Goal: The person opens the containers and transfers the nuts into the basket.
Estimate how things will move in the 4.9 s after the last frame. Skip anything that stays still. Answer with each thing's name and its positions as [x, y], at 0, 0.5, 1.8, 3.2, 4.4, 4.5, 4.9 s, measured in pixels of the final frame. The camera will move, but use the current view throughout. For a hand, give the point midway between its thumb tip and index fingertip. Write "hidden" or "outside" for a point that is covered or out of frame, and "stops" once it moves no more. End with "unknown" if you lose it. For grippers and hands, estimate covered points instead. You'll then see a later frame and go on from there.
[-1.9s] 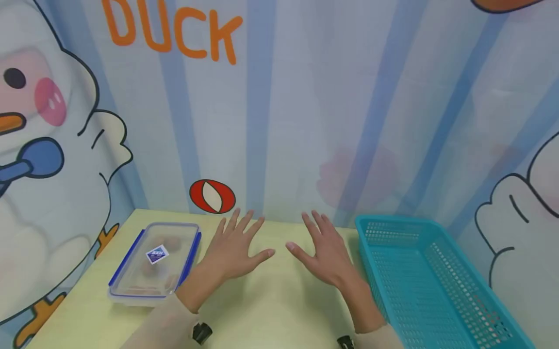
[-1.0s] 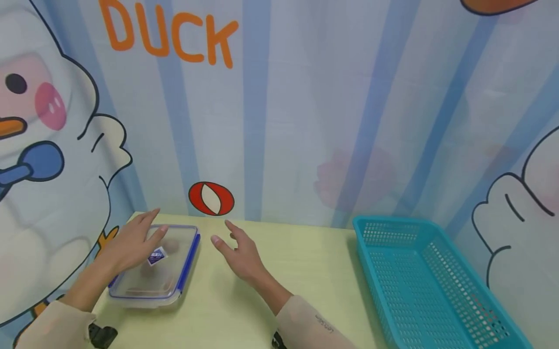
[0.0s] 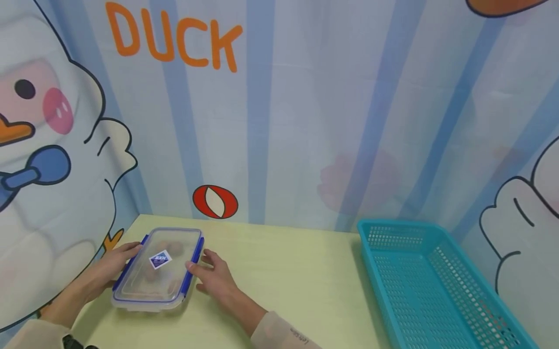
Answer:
clear plastic container with blue latches: [160, 272] [160, 272] [278, 266] [295, 279] stops
clear blue-rimmed lid: [160, 264] [160, 264] [279, 256] [295, 271] stops
left hand: [151, 238] [155, 243] [254, 235] [271, 247] stops
right hand: [202, 248] [196, 253] [303, 244] [318, 256] [316, 253] stops

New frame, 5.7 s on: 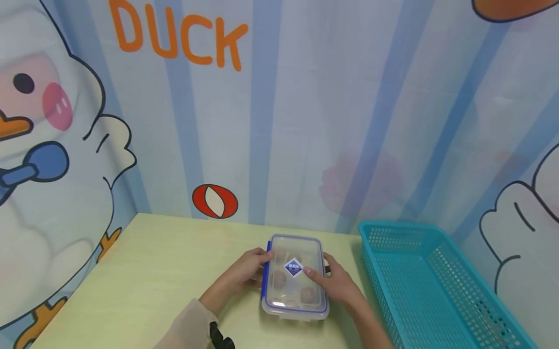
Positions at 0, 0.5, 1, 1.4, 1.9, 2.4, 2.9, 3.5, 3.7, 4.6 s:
clear blue-rimmed lid: [295, 272] [295, 273] [295, 273] [295, 271] [291, 265] [249, 241] [218, 222] [199, 240] [189, 252] [183, 274]
left hand: [273, 250] [265, 245] [270, 254] [271, 255] [265, 247] [225, 226] [190, 208] [177, 228] [169, 239] [165, 261]
right hand: [311, 253] [311, 253] [320, 261] [318, 264] [314, 259] [278, 237] [251, 226] [232, 238] [224, 247] [220, 269]

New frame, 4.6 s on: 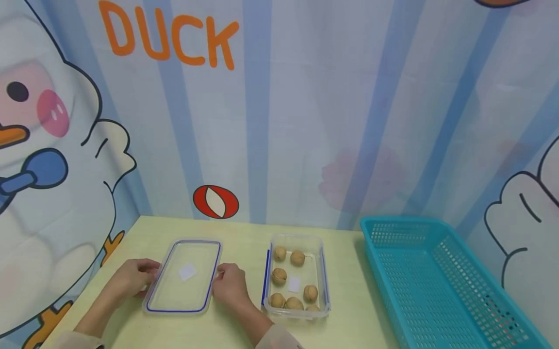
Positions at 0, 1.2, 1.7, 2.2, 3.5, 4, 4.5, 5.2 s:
walnut: [279, 277] [279, 277] [279, 277] [279, 277] [290, 271] [365, 263] [404, 274] [397, 284]
right hand: [222, 270] [214, 270] [262, 256] [281, 259] [288, 265] [355, 259] [390, 265] [383, 276]

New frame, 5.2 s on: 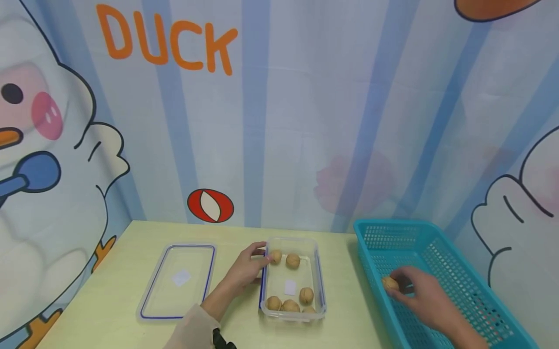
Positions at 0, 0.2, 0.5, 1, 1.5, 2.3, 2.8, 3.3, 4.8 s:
walnut: [390, 284] [387, 283] [383, 280] [382, 293] stops
walnut: [274, 303] [274, 303] [274, 303] [274, 303] [274, 303] [274, 303] [272, 303] [277, 294] [391, 279]
right hand: [377, 277] [373, 276] [370, 273] [373, 270] [342, 262] [268, 285] [269, 292] [273, 286] [376, 270]

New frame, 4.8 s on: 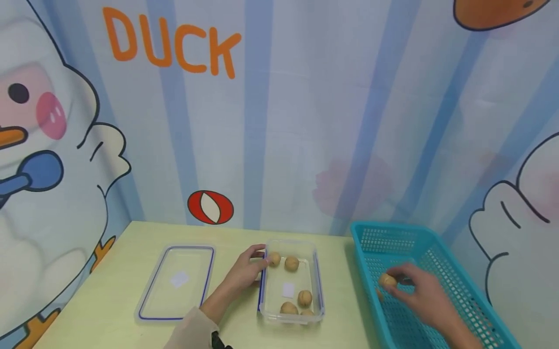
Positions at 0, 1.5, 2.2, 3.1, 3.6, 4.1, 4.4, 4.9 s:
walnut: [388, 281] hidden [397, 337] stops
walnut: [289, 309] [289, 309] [289, 309] [287, 307] [287, 295] [315, 279] [353, 271] [384, 280]
right hand: [374, 272] [306, 273] [282, 291] [284, 298] [283, 284] [308, 271] [342, 265] [369, 269]

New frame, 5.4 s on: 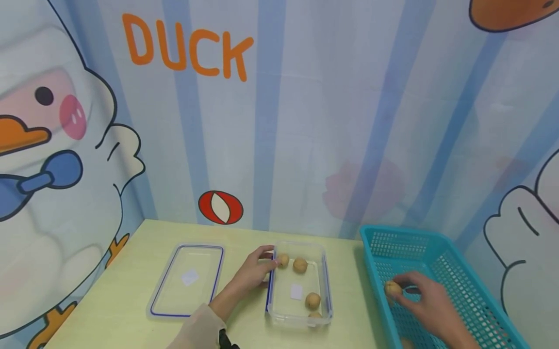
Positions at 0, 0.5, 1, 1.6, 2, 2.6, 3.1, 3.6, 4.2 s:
walnut: [393, 290] [393, 293] [394, 295] [401, 324] stops
walnut: [283, 261] [283, 261] [283, 261] [283, 261] [283, 261] [283, 261] [283, 262] [283, 266] [292, 278]
right hand: [379, 279] [380, 280] [379, 282] [376, 269] [327, 261] [281, 250] [279, 254] [279, 259] [288, 269]

